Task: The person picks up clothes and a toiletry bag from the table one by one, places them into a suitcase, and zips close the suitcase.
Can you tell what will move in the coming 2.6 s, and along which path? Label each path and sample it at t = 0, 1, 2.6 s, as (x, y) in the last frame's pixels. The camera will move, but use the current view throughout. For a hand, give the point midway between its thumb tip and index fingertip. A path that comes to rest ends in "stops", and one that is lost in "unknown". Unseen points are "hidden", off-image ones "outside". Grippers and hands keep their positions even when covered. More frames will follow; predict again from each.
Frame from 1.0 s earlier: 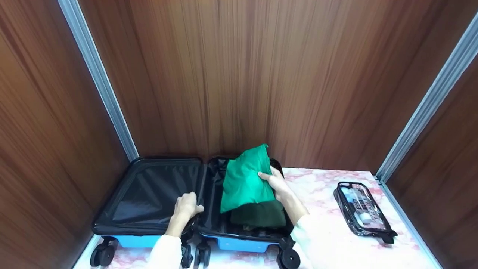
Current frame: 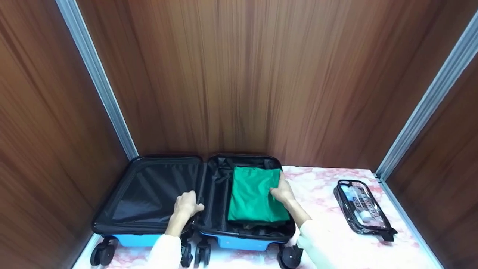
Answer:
right hand: (281, 177) (268, 178) unknown

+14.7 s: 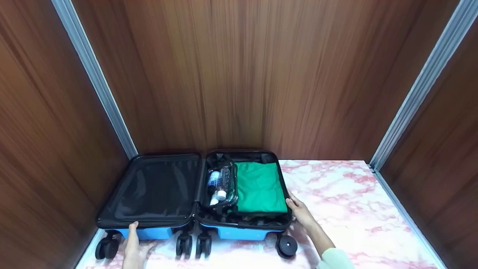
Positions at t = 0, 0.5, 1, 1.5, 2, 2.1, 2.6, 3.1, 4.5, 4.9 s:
blue hard-shell suitcase: (199, 196) (199, 193) (197, 188) (204, 178) (220, 178) (225, 177) (232, 176) (236, 179) (245, 188) (244, 189)
left hand: (137, 226) (140, 214) (131, 199) (155, 180) (186, 175) (194, 174) (225, 179) (244, 186) (266, 208) (250, 228)

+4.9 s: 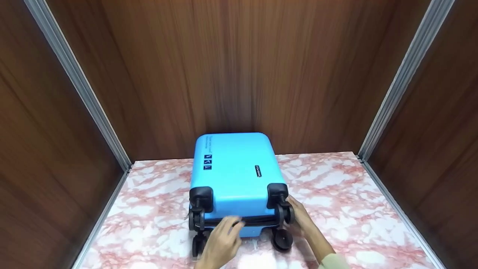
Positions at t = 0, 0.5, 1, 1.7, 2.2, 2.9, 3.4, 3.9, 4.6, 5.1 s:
left hand: (243, 224) (196, 225) (200, 213) (192, 219) (195, 221) (198, 224) (202, 229) (239, 228) (250, 227) (242, 237)
right hand: (288, 192) (286, 204) (281, 206) (282, 206) (281, 205) (282, 206) stops

